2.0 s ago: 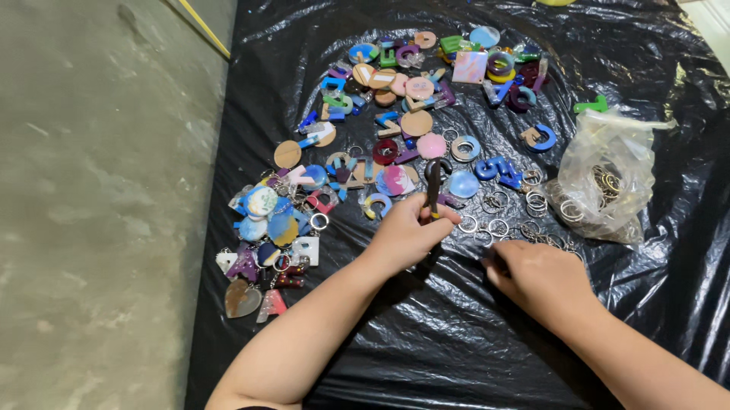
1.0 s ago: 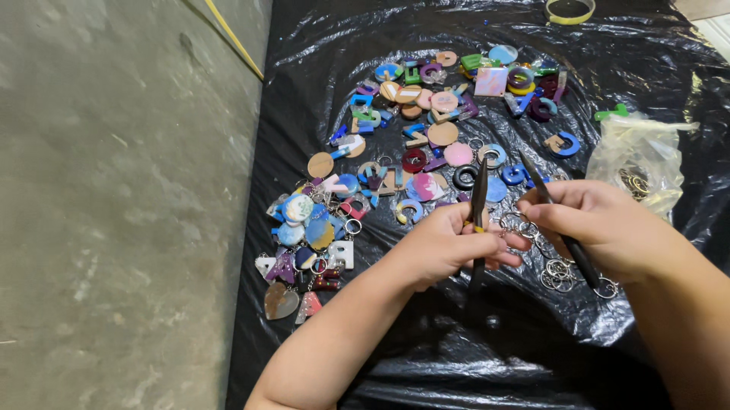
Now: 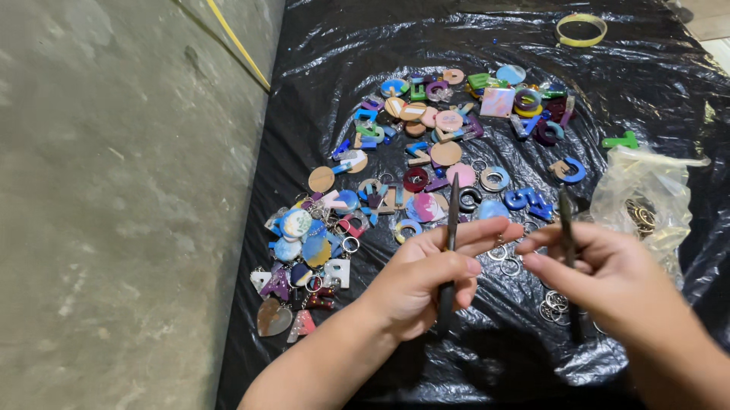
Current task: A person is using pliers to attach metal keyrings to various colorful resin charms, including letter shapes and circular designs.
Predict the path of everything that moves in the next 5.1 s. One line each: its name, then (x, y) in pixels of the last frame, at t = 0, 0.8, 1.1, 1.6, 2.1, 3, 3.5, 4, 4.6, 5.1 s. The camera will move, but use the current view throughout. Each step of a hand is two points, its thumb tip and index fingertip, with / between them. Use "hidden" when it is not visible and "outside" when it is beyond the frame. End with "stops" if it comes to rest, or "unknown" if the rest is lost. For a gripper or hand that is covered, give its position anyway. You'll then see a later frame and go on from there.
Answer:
black long-nose pliers with yellow trim: (449, 251) (457, 238) (457, 256) (429, 249) (432, 252) (435, 252) (440, 269) (435, 277) (437, 285) (421, 277)
dark needle-nose pliers: (570, 262) (575, 255) (551, 268) (536, 282) (527, 285) (528, 286) (573, 284) (583, 304) (564, 287) (554, 284)
small metal jump ring: hidden hidden (511, 258) (490, 245) (495, 249) (497, 253) (543, 250) (556, 275) (535, 262) (476, 291)
left hand: (479, 270)/(506, 228) (481, 253)/(471, 249) (496, 263)/(458, 270) (476, 245)/(440, 257) (477, 247)/(441, 256) (481, 250)/(445, 257) (453, 284)/(468, 278) (467, 316)/(465, 292) (453, 320)/(434, 304) (441, 290)/(447, 294)
right hand: (528, 262)/(521, 244) (537, 248)/(541, 242) (522, 267)/(520, 258) (502, 292)/(546, 299) (503, 287)/(528, 299) (507, 291)/(533, 306) (539, 293)/(585, 305) (547, 317)/(591, 325) (534, 298)/(574, 314) (527, 300)/(562, 314)

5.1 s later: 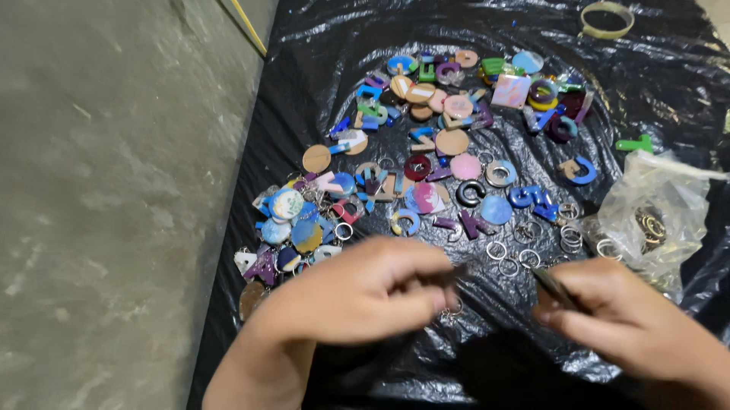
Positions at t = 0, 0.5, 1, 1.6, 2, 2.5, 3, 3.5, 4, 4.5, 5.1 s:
black long-nose pliers with yellow trim: (424, 281) (384, 202) (455, 259) (471, 274) (467, 263) (441, 253) (446, 257) (441, 255) (440, 251) (446, 263) (455, 297)
dark needle-nose pliers: (563, 295) (472, 307) (524, 287) (545, 274) (557, 257) (561, 303) (572, 312) (579, 328) (576, 328) (597, 350) (604, 364)
small metal jump ring: (474, 292) (430, 305) (477, 271) (486, 271) (493, 272) (505, 273) (513, 274) (511, 273) (509, 277) (522, 297) (527, 317)
left hand: (446, 299)/(451, 302) (415, 211)/(387, 219) (495, 257)/(487, 258) (501, 317)/(475, 284) (503, 294)/(475, 272) (489, 269)/(451, 256) (491, 276)/(455, 262) (494, 278)/(455, 262) (493, 274)/(455, 253) (498, 286)/(472, 268) (514, 323)/(492, 314)
right hand: (533, 310)/(569, 327) (467, 314)/(483, 312) (515, 302)/(512, 295) (532, 294)/(545, 296) (539, 275)/(551, 276) (546, 312)/(532, 306) (545, 322)/(538, 335) (543, 326)/(545, 357) (539, 328)/(555, 360) (562, 365)/(581, 391) (578, 385)/outside

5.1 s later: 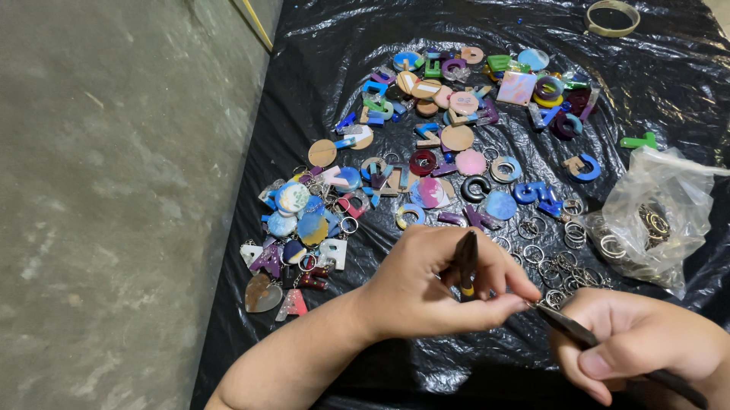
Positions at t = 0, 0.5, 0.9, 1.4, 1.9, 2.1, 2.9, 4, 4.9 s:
black long-nose pliers with yellow trim: (467, 281) (455, 260) (461, 266) (467, 271) (504, 294) (516, 313) (527, 327) (522, 351) (529, 353)
dark needle-nose pliers: (610, 351) (586, 324) (579, 330) (580, 332) (631, 317) (626, 323) (623, 325) (638, 339) (639, 350)
small metal jump ring: (536, 303) (520, 277) (522, 291) (527, 294) (594, 259) (589, 267) (595, 271) (609, 296) (610, 311)
left hand: (525, 306)/(504, 297) (510, 286)/(476, 275) (517, 295)/(500, 285) (516, 298)/(503, 283) (523, 335)/(535, 298) (532, 367)/(552, 324) (536, 387)/(572, 350) (523, 405)/(568, 378) (526, 407)/(570, 389)
right hand: (585, 371)/(598, 399) (572, 337)/(533, 305) (558, 335)/(521, 305) (557, 340)/(535, 341) (601, 328)/(577, 350) (593, 334)/(577, 357) (587, 332)/(553, 344) (603, 346)/(586, 364) (607, 362)/(589, 375)

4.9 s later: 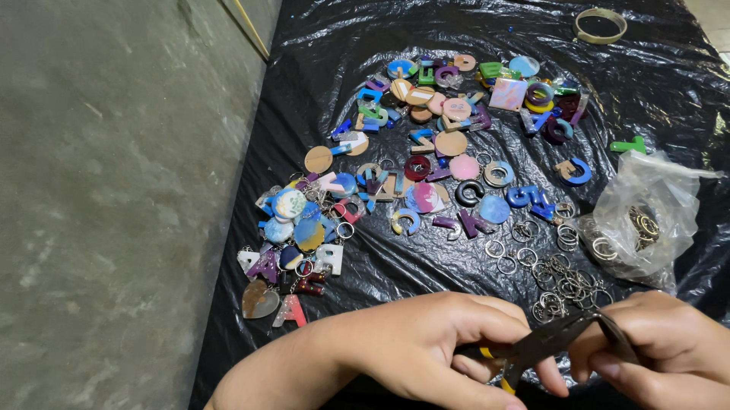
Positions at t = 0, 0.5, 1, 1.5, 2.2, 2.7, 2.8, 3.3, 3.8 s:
black long-nose pliers with yellow trim: (519, 354) (505, 337) (506, 341) (506, 344) (510, 343) (508, 334) (508, 335) (510, 335) (505, 339)
dark needle-nose pliers: (626, 350) (616, 324) (616, 324) (616, 336) (616, 335) (613, 328) (610, 328) (610, 326) (622, 338)
small metal jump ring: (597, 312) (582, 291) (581, 295) (580, 303) (580, 302) (573, 292) (572, 293) (575, 294) (581, 307)
left hand: (516, 407)/(558, 389) (515, 384)/(545, 372) (512, 390)/(539, 385) (506, 385)/(541, 385) (506, 381)/(541, 382) (502, 371)/(531, 375) (502, 371)/(528, 376) (506, 373)/(531, 377) (491, 380)/(531, 378)
right hand: (595, 362)/(579, 376) (585, 331)/(572, 336) (590, 336)/(578, 342) (590, 351)/(578, 362) (590, 344)/(578, 358) (587, 338)/(576, 351) (585, 338)/(575, 349) (582, 337)/(583, 355) (595, 349)/(618, 369)

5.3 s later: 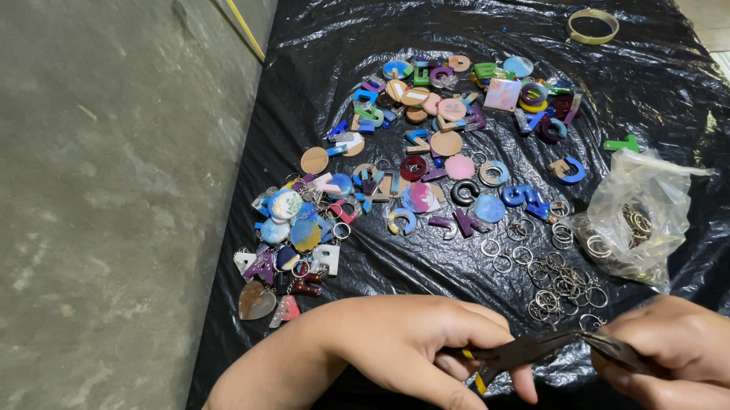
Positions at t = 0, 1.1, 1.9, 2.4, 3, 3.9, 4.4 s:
dark needle-nose pliers: (631, 359) (631, 359) (629, 363) (616, 344) (616, 345) (611, 341) (615, 338)
small metal jump ring: (581, 334) (580, 333) (577, 340) (570, 320) (571, 322) (567, 318) (567, 315)
left hand: (483, 408)/(527, 395) (487, 407)/(549, 387) (487, 404)/(541, 397) (488, 397)/(529, 395) (480, 395)/(481, 397) (486, 396)/(482, 383) (488, 401)/(487, 387)
right hand: (604, 368)/(629, 385) (603, 367)/(625, 383) (608, 376)/(629, 389) (591, 352)/(608, 369) (584, 351)/(600, 366) (585, 346)/(604, 364) (584, 338)/(615, 356)

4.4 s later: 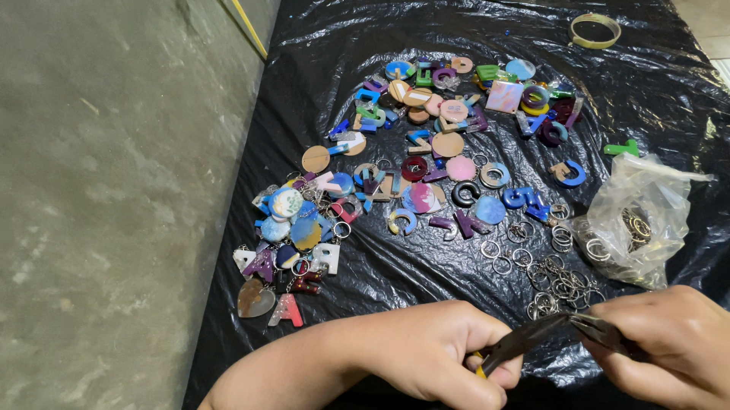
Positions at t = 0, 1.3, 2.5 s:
black long-nose pliers with yellow trim: (500, 351) (502, 341) (471, 274)
dark needle-nose pliers: (616, 341) (609, 330) outside
left hand: (491, 401)/(490, 386) (498, 395)/(492, 380) (466, 286)/(469, 271)
right hand: (585, 340)/(616, 358) (588, 341)/(599, 352) (706, 286)/outside

